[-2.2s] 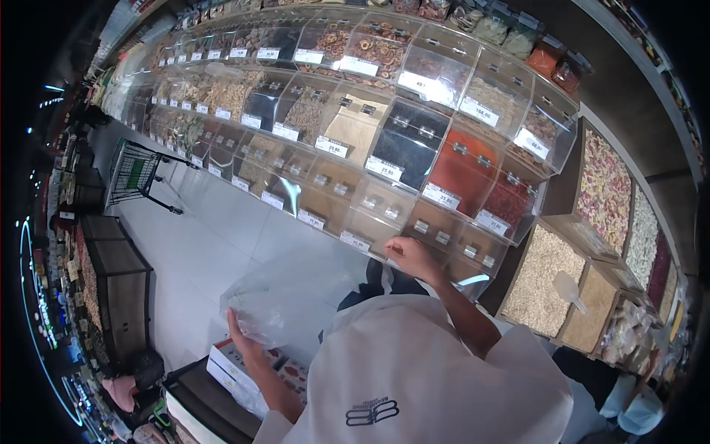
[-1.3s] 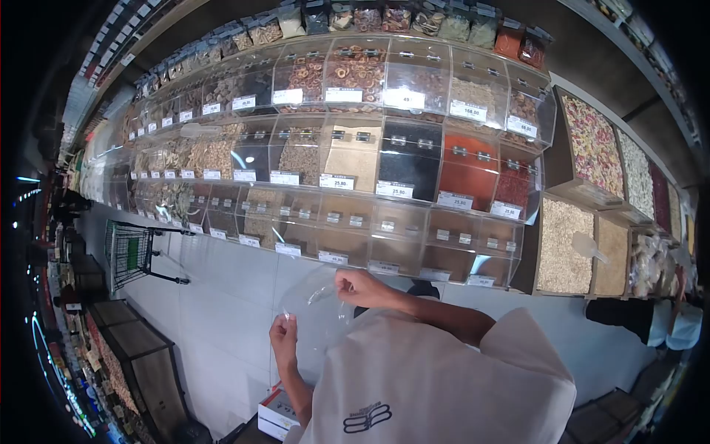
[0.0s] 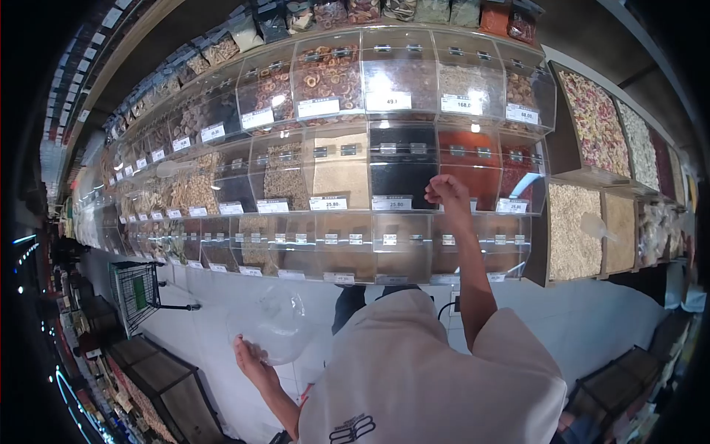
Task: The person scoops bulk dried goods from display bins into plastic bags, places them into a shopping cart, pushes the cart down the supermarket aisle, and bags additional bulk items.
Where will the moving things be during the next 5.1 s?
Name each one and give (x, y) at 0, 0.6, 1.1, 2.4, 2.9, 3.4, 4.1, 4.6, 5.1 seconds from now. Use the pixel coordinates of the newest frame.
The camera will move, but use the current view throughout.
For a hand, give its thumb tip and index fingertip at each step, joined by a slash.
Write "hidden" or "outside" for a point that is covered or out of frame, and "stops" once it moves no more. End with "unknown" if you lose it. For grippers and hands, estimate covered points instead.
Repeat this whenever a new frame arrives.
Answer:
clear plastic bag: (270, 322) (268, 323) (273, 329) (263, 307) (269, 334) (250, 320) (199, 307) (194, 285) (222, 257)
translucent plastic scoop: (170, 169) (170, 169) (170, 169) (170, 169) (170, 169) (170, 169) (177, 163) (256, 217) (406, 91)
clear hinged bin lid with price label: (399, 84) (399, 84) (399, 84) (397, 86) (383, 36) (394, 12) stops
left hand: (239, 340)/(241, 335) (235, 335)/(236, 331) (240, 340)/(242, 337) (232, 328)/(235, 327) (241, 346)/(244, 345) (226, 337)/(230, 335) (192, 328)/(195, 326) (185, 299)/(186, 299) (190, 278)/(196, 271)
right hand: (434, 181)/(430, 183) (509, 145)/(507, 142) (479, 155)/(483, 150) (404, 114)/(401, 112) (395, 21)/(393, 15) (350, 42)/(352, 31) (185, 173)/(182, 162) (276, 235)/(284, 225) (432, 99)/(442, 89)

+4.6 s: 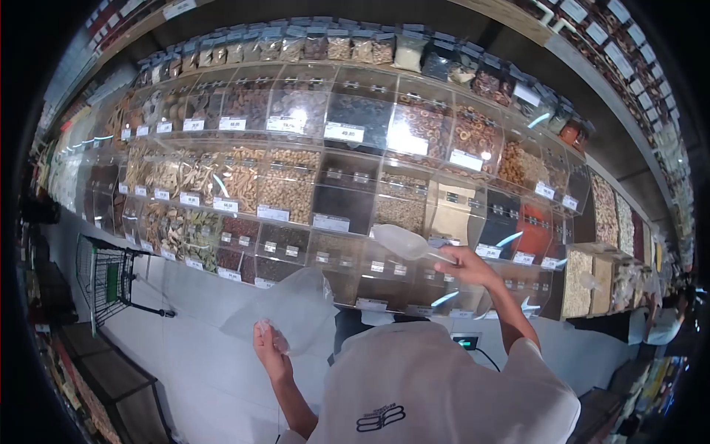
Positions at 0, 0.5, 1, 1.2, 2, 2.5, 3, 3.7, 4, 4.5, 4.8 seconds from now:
clear plastic bag: (286, 309) (390, 281) (391, 312) (382, 310) (394, 293) (398, 290) (387, 304) (379, 309) stops
translucent plastic scoop: (404, 243) (539, 179) (534, 176) (528, 179) (531, 156) (517, 158) (516, 155) (535, 169) (533, 176) (533, 186) (537, 179)
left hand: (268, 326)/(269, 326) (355, 304)/(354, 295) (344, 330)/(343, 323) (335, 319)/(336, 313) (348, 294)/(349, 287) (348, 294)/(349, 289) (337, 311)/(338, 305) (322, 311)/(321, 303) (313, 310)/(314, 301) (316, 307)/(320, 296) (320, 307)/(324, 298)
right hand: (438, 265)/(438, 256) (552, 190)/(555, 185) (543, 171)/(547, 170) (538, 180)/(543, 181) (540, 165)/(539, 165) (529, 167)/(528, 168) (522, 164)/(522, 166) (546, 167)/(546, 163) (538, 171)/(543, 163) (543, 184)/(547, 177) (547, 181)/(551, 171)

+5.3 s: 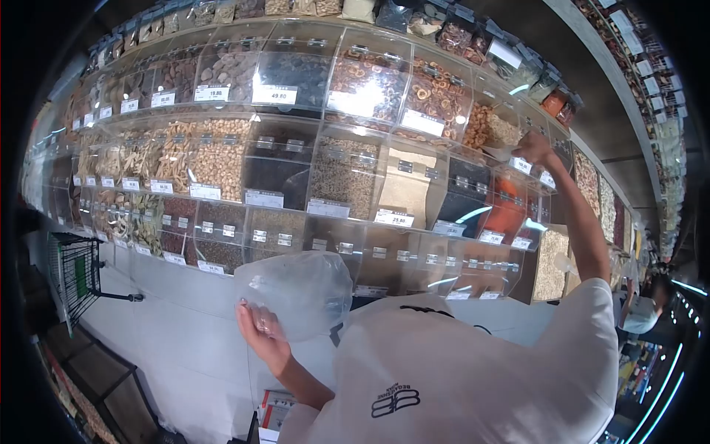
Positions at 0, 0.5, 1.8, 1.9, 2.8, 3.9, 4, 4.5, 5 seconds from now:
clear plastic bag: (295, 293) (300, 267) (365, 255) (379, 258) (485, 281) (526, 285) (537, 277) (485, 178) (498, 178)
translucent plastic scoop: (501, 153) (492, 119) (486, 124) (490, 131) (518, 154) (514, 282) (500, 263) (456, 177) (473, 181)
left hand: (241, 308)/(246, 304) (245, 291)/(251, 297) (305, 278)/(303, 271) (321, 278)/(319, 273) (443, 271)/(437, 266) (504, 274)/(501, 260) (525, 248)/(521, 240) (496, 158)/(488, 156) (482, 209)/(504, 187)
right hand: (513, 155)/(523, 155) (502, 133)/(503, 134) (495, 142)/(495, 135) (499, 148)/(499, 141) (533, 184)/(532, 170) (558, 285)/(552, 264) (538, 271)/(533, 250) (486, 192)/(486, 184) (503, 194)/(502, 182)

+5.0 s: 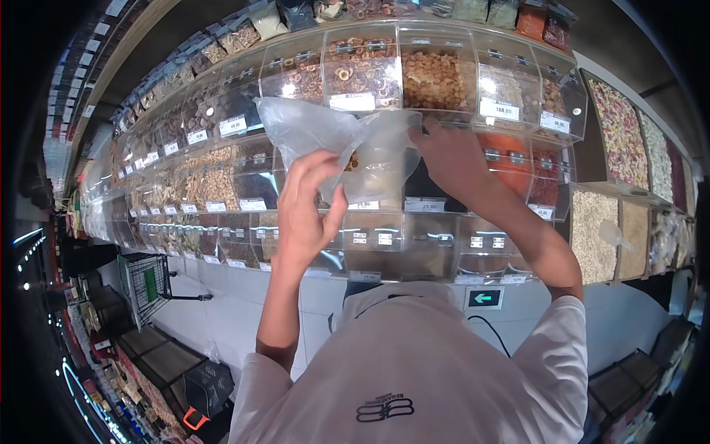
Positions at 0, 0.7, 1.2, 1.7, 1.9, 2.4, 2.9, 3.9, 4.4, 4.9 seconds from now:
clear plastic bag: (338, 144) (333, 148) (323, 141) (323, 147) (320, 149) (340, 157) (298, 151) (326, 145) (312, 142) (317, 137)
translucent plastic scoop: (377, 150) (466, 95) (438, 98) (427, 81) (432, 70) (469, 112) (342, 127) (448, 115) (440, 81) (439, 87)
left hand: (337, 184)/(335, 154) (345, 203)/(337, 162) (340, 199)/(328, 162) (346, 208)/(337, 170) (342, 211)/(331, 172) (363, 204)/(350, 161) (349, 204)/(328, 162) (341, 194)/(323, 153) (345, 197)/(332, 157) (338, 195)/(327, 158)
right hand: (430, 153)/(423, 139) (492, 84)/(486, 81) (452, 105)/(457, 102) (433, 88)/(441, 84) (444, 91)/(448, 81) (501, 140)/(497, 119) (394, 145)/(378, 127) (495, 138)/(487, 119) (445, 88)/(451, 83) (444, 97)/(450, 85)

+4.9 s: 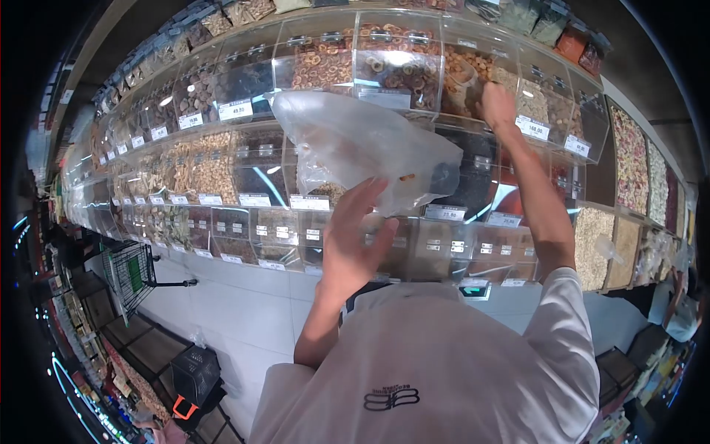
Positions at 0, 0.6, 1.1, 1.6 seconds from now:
clear plastic bag: (368, 150) (381, 147) (396, 156) (393, 165)
translucent plastic scoop: (474, 92) (470, 85) (481, 87) (522, 144)
left hand: (390, 221)/(382, 178) (389, 216)/(381, 175) (411, 208)/(419, 174) (427, 200)/(440, 165)
right hand: (478, 104)/(485, 92) (475, 102)/(473, 90) (490, 110)/(488, 96) (546, 177)/(542, 156)

